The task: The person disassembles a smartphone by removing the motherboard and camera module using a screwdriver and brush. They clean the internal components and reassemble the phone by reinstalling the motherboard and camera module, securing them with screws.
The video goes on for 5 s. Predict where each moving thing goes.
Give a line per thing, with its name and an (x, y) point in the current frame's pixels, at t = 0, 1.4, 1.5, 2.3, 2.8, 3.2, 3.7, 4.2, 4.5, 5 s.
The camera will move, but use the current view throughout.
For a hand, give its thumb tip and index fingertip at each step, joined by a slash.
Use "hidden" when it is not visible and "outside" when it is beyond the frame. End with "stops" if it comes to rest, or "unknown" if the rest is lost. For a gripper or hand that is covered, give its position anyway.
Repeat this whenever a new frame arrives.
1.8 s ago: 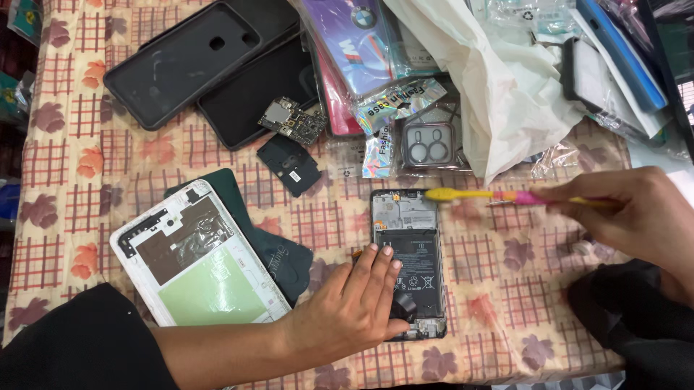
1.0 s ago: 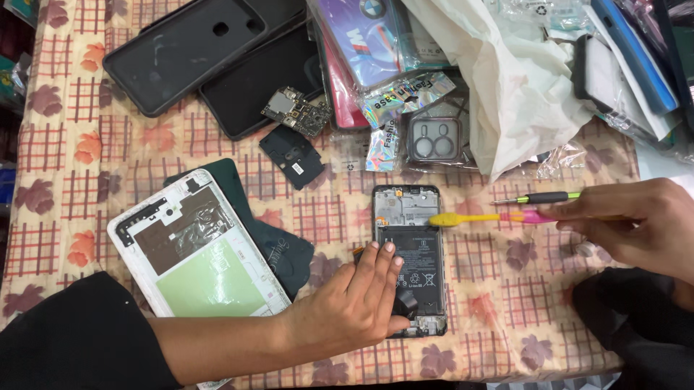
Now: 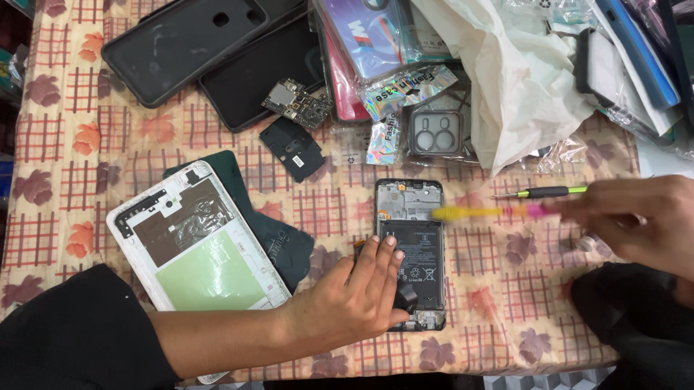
yellow and pink toothbrush: (526, 211) (527, 191) (529, 201) (502, 193) (468, 197) (451, 199) (465, 216) (476, 212) (487, 196) (491, 192)
right hand: (572, 217)/(552, 212) (577, 205)/(556, 182) (567, 214)/(547, 192) (545, 207)/(535, 193) (504, 222)/(498, 210) (500, 222)/(481, 216) (511, 234)/(493, 219) (515, 227)/(500, 218) (533, 202)/(519, 201) (533, 197)/(519, 194)

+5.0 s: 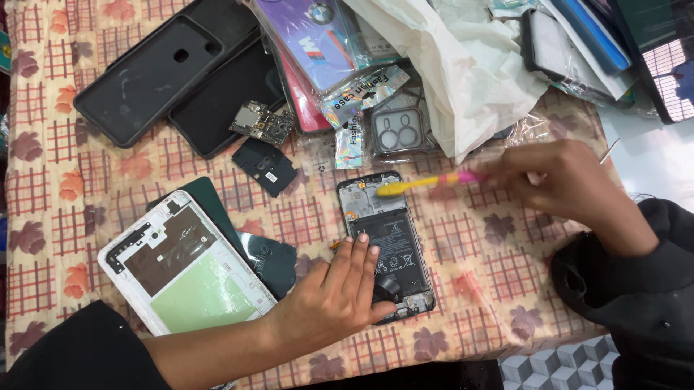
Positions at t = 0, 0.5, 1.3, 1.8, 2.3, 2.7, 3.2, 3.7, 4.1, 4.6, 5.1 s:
yellow and pink toothbrush: (458, 178) (476, 158) (511, 158) (511, 158) (511, 158) (511, 158) (517, 160) (516, 159) (514, 158) (519, 156) (517, 164)
phone motherboard: (262, 124) (262, 124) (262, 124) (262, 124) (262, 124) (262, 124) (249, 118) (256, 125) (257, 125) (262, 123) (271, 120)
left hand: (392, 305)/(366, 249) (390, 303)/(365, 248) (393, 305)/(367, 248) (394, 304)/(368, 248) (392, 304)/(366, 249) (395, 313)/(366, 248) (288, 196)/(267, 154) (260, 194)/(272, 163) (260, 166)/(263, 161) (237, 174)/(243, 167) (284, 164)/(253, 116)
right hand: (502, 176)/(488, 176) (505, 163)/(500, 154) (682, 91)/(667, 72) (666, 81)/(657, 70) (669, 93)/(663, 74) (499, 160)/(486, 165) (482, 174)/(475, 164) (483, 175)/(477, 165) (484, 174)/(476, 164) (473, 185)/(470, 175) (466, 190)/(463, 180)

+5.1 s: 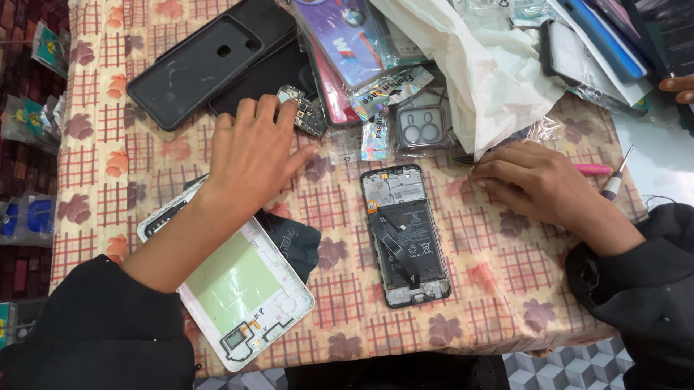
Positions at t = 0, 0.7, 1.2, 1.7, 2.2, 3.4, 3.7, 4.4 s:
phone motherboard: (303, 112) (303, 115) (301, 118) (310, 130) (388, 194) (390, 184) (396, 183) (394, 190)
left hand: (312, 152)/(287, 106) (298, 138)/(287, 99) (304, 142)/(284, 90) (313, 156)/(294, 106) (389, 218)/(377, 168) (367, 201)/(370, 177) (380, 215)/(383, 194) (371, 223)/(380, 176)
right hand: (484, 187)/(481, 177) (484, 190)/(480, 179) (486, 190)/(480, 180) (485, 184)/(483, 175) (410, 215)/(405, 176) (570, 382)/(557, 383) (452, 327)/(443, 320) (418, 211)/(411, 168)

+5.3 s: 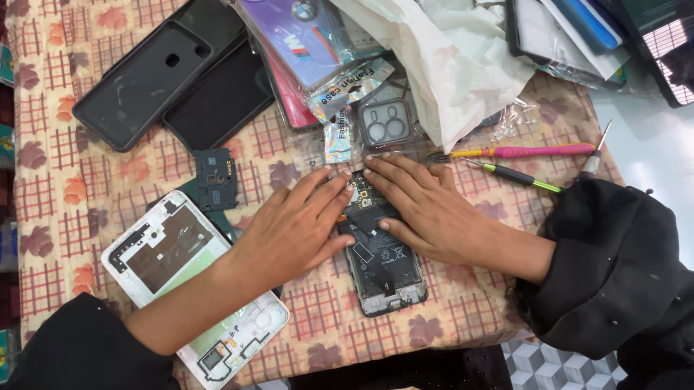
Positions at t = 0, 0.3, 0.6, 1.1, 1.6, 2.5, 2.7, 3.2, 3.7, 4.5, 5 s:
left hand: (351, 242)/(344, 191) (344, 250)/(345, 201) (333, 245)/(344, 225) (331, 222)/(331, 216) (331, 220)/(333, 212) (330, 220)/(338, 206) (335, 229)/(339, 218) (335, 219)/(331, 215) (334, 221)/(337, 206) (328, 233)/(338, 215) (331, 230)/(340, 215)
right hand: (383, 225)/(370, 171) (384, 219)/(371, 173) (395, 209)/(383, 194) (399, 232)/(378, 229) (387, 230)/(373, 225) (388, 227)/(378, 220) (387, 227)/(377, 220) (390, 226)/(378, 220) (391, 225)/(378, 218) (385, 210)/(376, 199) (407, 215)/(374, 203)

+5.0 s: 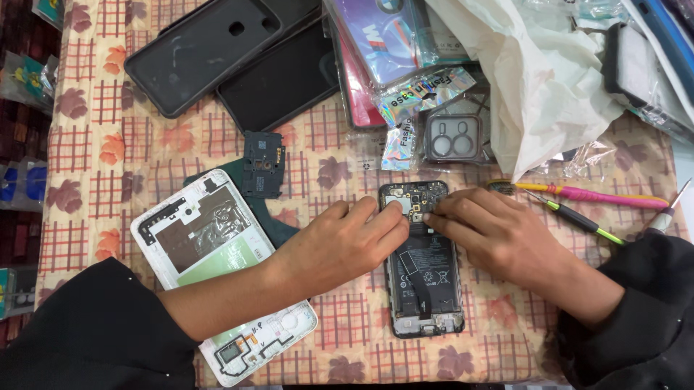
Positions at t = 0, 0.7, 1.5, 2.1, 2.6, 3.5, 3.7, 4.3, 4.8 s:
black plastic motherboard cover: (262, 165) (262, 165) (262, 165) (262, 165) (262, 165) (362, 156) (446, 238) (484, 281) (416, 213)
left hand: (376, 236)/(390, 223) (378, 238)/(380, 231) (379, 241)/(382, 230) (377, 241)/(384, 230) (358, 228)/(374, 192) (342, 182)/(329, 166) (417, 222)/(421, 205) (414, 246)/(433, 236) (395, 231)/(384, 162)
right hand: (460, 235)/(430, 217) (450, 242)/(434, 228) (456, 234)/(435, 219) (449, 240)/(435, 217) (440, 243)/(433, 226) (441, 247)/(435, 222) (437, 266)/(440, 215) (498, 246)/(486, 250) (445, 232)/(433, 192)

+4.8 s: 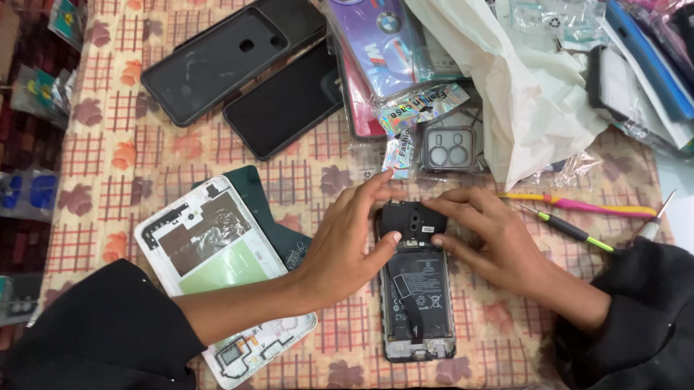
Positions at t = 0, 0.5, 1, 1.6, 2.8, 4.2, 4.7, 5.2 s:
green and black screwdriver: (571, 231) (571, 231) (567, 234) (544, 240) (496, 209) (491, 231) (473, 229) (465, 227)
left hand: (394, 237)/(389, 170) (393, 243)/(399, 177) (389, 255)/(407, 228) (391, 264)/(432, 240) (396, 265)/(427, 238) stops
right hand: (439, 242)/(430, 202) (454, 238)/(425, 209) (523, 230)/(536, 220) (527, 247)/(521, 223) (458, 223)/(533, 174) (448, 236)/(502, 224) (460, 235)/(445, 220) (462, 236)/(449, 220)

